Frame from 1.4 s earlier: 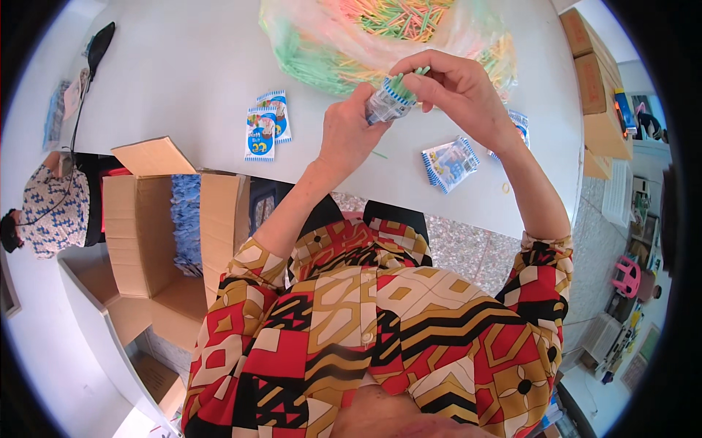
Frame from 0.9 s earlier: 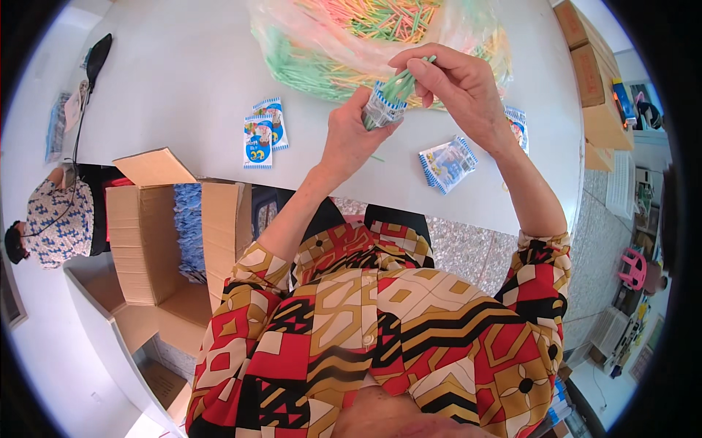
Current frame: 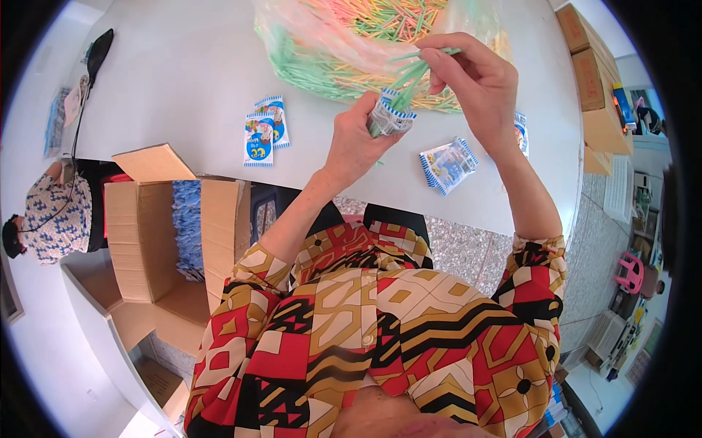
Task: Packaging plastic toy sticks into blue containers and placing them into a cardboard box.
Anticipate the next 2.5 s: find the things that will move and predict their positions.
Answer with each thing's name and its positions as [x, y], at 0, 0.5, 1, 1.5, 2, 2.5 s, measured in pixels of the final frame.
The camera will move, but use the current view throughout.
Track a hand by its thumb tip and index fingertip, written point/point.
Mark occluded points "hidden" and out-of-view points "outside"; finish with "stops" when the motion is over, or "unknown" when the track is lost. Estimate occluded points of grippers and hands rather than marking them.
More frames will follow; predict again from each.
blue and white plastic packet: [391, 117] [385, 112] [387, 113] [377, 124] [371, 128] [356, 119]
bunch of green plastic sticks: [408, 83] [400, 96] [403, 98] [394, 103] [383, 119] [358, 112]
left hand: [405, 130]/[392, 108] [401, 125]/[391, 106] [396, 128]/[384, 103] [397, 145]/[388, 108] [371, 163]/[374, 105] [339, 131]/[334, 114]
right hand: [428, 58]/[418, 48] [421, 100]/[415, 89] [412, 94]/[406, 91] [422, 82]/[395, 65] [388, 116]/[381, 109] [378, 112]/[376, 106]

